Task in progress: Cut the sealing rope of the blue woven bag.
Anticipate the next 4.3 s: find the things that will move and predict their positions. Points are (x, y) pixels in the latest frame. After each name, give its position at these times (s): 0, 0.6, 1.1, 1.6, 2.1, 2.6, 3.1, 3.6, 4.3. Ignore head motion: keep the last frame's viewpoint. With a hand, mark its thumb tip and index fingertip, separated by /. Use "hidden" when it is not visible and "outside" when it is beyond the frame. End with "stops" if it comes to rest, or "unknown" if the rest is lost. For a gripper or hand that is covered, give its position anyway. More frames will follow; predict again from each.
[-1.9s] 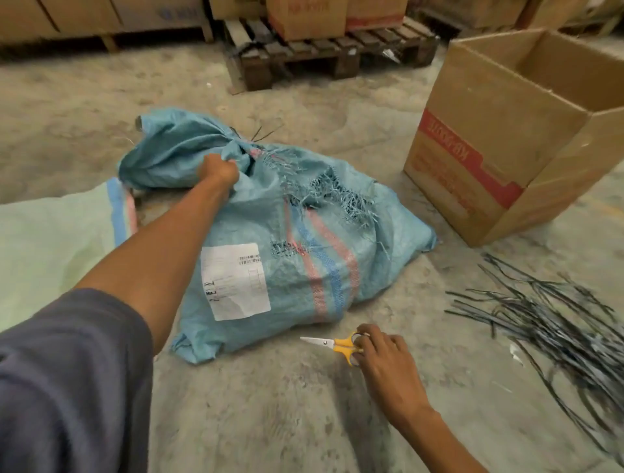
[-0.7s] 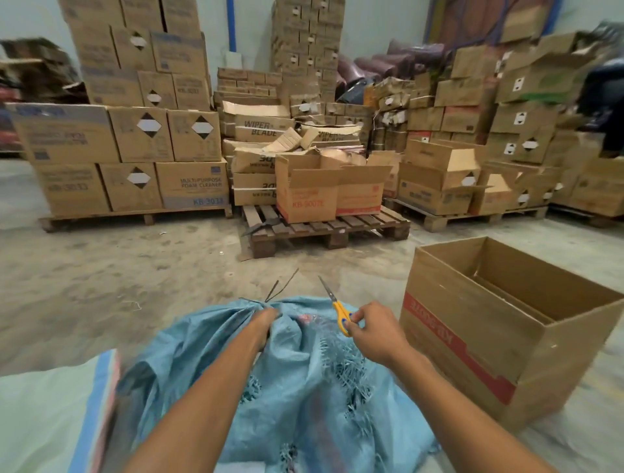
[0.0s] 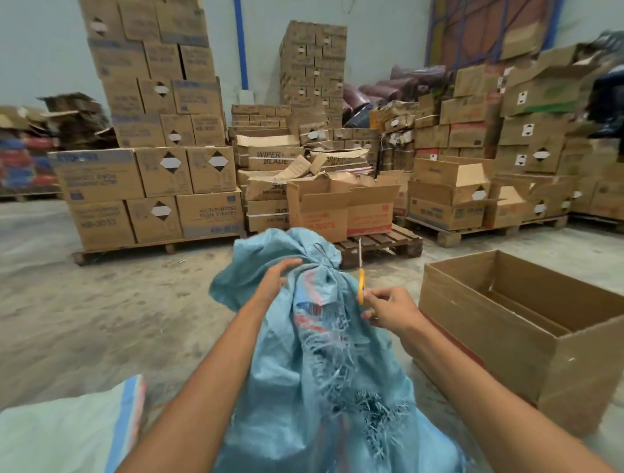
blue woven bag: (317, 366) (328, 356) (323, 347) (319, 358) (317, 355) (321, 356) (325, 363) (309, 422) (311, 430)
yellow-handled scissors: (361, 277) (374, 244) (342, 256) (337, 291) (334, 291) (334, 288) (335, 299) outside outside
left hand: (297, 274)/(308, 269) (327, 260)/(325, 268) (324, 247)/(316, 258) (320, 251)/(315, 259) (315, 251)/(310, 255) (318, 252)/(314, 255) (315, 251)/(313, 257) (289, 278)/(276, 285) (331, 292)/(320, 293)
right hand: (362, 292)/(355, 303) (374, 263)/(364, 265) (325, 263)/(331, 285) (323, 298)/(334, 324) (320, 295)/(332, 323) (322, 293)/(338, 321) (322, 310)/(340, 339) outside outside

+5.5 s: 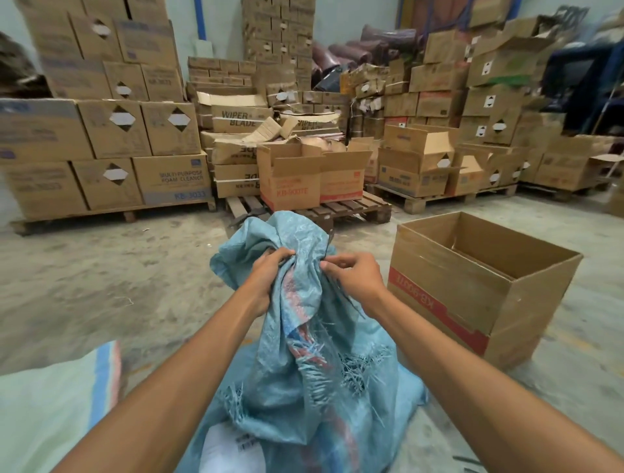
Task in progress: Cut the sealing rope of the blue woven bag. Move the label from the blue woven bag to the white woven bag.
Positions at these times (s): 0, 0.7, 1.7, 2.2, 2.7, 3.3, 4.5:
blue woven bag: (307, 356) (290, 389) (291, 378) stops
white paper label: (234, 451) (234, 451) (234, 451) (234, 451) (222, 465) (225, 471) (57, 441)
thin dark sealing rope: (323, 260) (351, 444) outside outside outside outside hidden
left hand: (297, 253)/(297, 256) (293, 251)/(277, 255) (265, 255)/(260, 244) (198, 455)/(197, 429) (200, 428)/(192, 436) (208, 437)/(207, 443) (17, 416)/(17, 388)
right hand: (323, 263)/(324, 260) (359, 461)/(363, 472) (311, 458)/(288, 425) (273, 411)/(245, 378) (252, 416)/(243, 391) (252, 418)/(244, 393) (123, 415)/(145, 366)

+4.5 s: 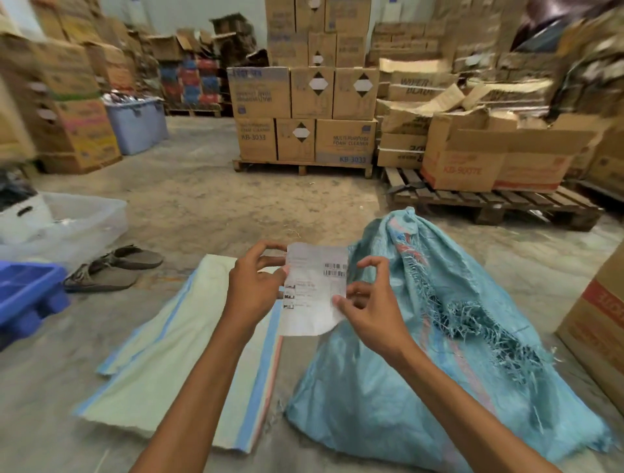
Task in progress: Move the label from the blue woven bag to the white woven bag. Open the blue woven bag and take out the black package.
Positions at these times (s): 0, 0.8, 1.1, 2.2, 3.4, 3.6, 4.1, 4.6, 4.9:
blue woven bag: (434, 351) (434, 351) (434, 351) (434, 351) (422, 308) (438, 323) (533, 274) (604, 232) (580, 273)
white paper label: (314, 290) (220, 251) (231, 283) (237, 299) (251, 294) stops
left hand: (285, 268)/(290, 251) (203, 264)/(216, 251) (217, 289)/(225, 271) (228, 323)/(230, 280) (425, 253)/(416, 259) (428, 266)/(422, 267) (505, 166)/(517, 156) (521, 129)/(521, 110) (549, 180)/(542, 170)
right hand: (335, 298)/(356, 270) (237, 264)/(241, 243) (235, 300)/(247, 278) (243, 320)/(250, 282) (430, 277)/(440, 278) (462, 278)/(464, 281) (552, 191)/(539, 184) (615, 149)/(602, 128) (623, 222)/(608, 207)

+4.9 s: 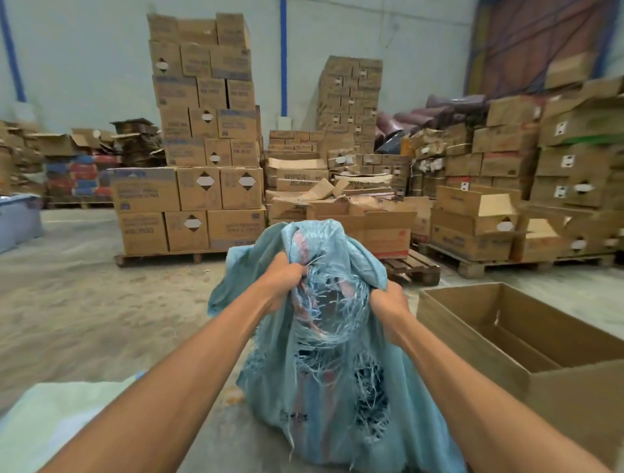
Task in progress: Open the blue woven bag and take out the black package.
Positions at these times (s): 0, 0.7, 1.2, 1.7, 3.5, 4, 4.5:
blue woven bag: (331, 351) (334, 366) (328, 324) (325, 341) (296, 376) (313, 379) (330, 382)
left hand: (308, 273)/(308, 264) (298, 316)/(319, 281) (275, 224)/(302, 262) (281, 292)/(285, 282) unknown
right hand: (371, 297)/(362, 286) (358, 267)/(339, 283) (337, 299)/(330, 278) (370, 251)/(347, 274) (314, 301)/(312, 294) unknown

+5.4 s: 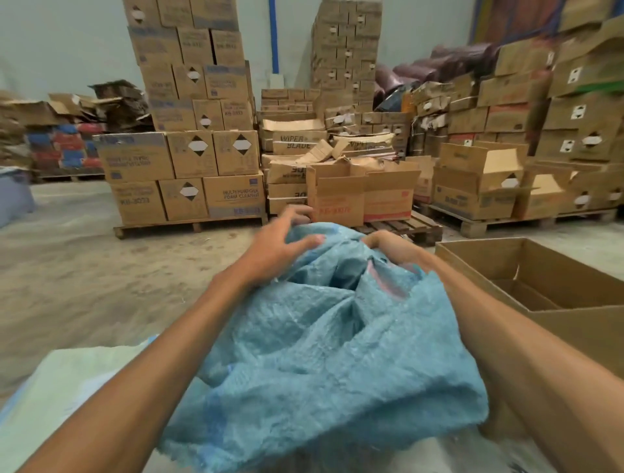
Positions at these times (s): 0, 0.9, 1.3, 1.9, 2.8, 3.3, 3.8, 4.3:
blue woven bag: (331, 351) (306, 371) (316, 381) (330, 387) (338, 375) (336, 382) (351, 358) (347, 334)
left hand: (325, 242)/(310, 216) (281, 268)/(286, 271) (305, 294)/(298, 261) (292, 281)/(282, 284) (312, 257)/(316, 270) (309, 286)/(302, 256) (362, 340)/(282, 306) (275, 285)/(282, 287)
right hand: (359, 263)/(359, 262) (347, 307)/(343, 292) (362, 263)/(352, 295) (431, 310)/(427, 308) (381, 319)/(369, 279) (358, 305)/(382, 273) (394, 271)/(397, 274) (357, 285)/(392, 292)

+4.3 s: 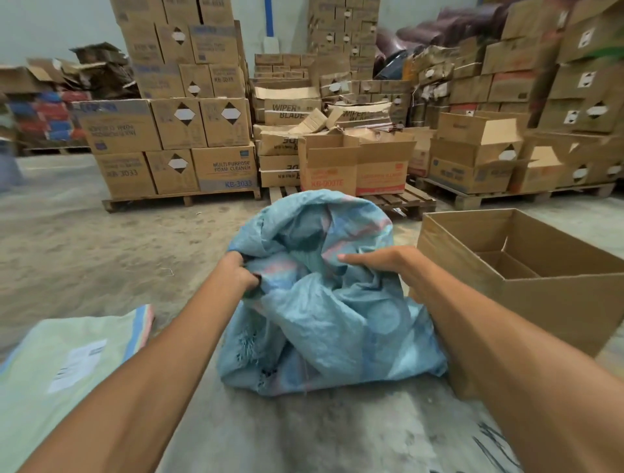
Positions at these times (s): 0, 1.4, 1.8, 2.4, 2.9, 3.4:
blue woven bag: (322, 302) (322, 304) (311, 297) (315, 296) (306, 330) (307, 342)
left hand: (249, 254)/(258, 256) (267, 276)/(268, 291) (244, 256)/(242, 253) (251, 216)/(252, 234) (219, 267)/(227, 286) (272, 283)/(265, 276)
right hand: (331, 253)/(370, 262) (354, 262)/(378, 262) (344, 290)/(341, 297) (365, 259)/(430, 227) (356, 281)/(354, 280) (315, 255)/(317, 266)

